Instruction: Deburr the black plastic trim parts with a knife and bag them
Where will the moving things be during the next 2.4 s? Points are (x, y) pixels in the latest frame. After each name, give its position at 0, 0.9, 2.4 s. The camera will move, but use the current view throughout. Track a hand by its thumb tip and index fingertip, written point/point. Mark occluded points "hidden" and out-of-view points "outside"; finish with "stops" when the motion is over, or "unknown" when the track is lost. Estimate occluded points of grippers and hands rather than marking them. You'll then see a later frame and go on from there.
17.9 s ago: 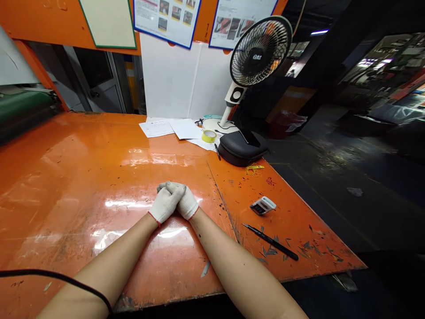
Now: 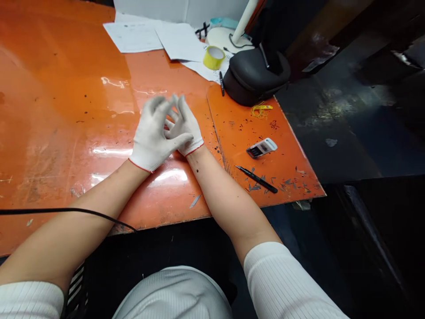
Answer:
right hand: (179, 97)/(169, 97) (196, 93)/(180, 101) (173, 86)/(161, 104)

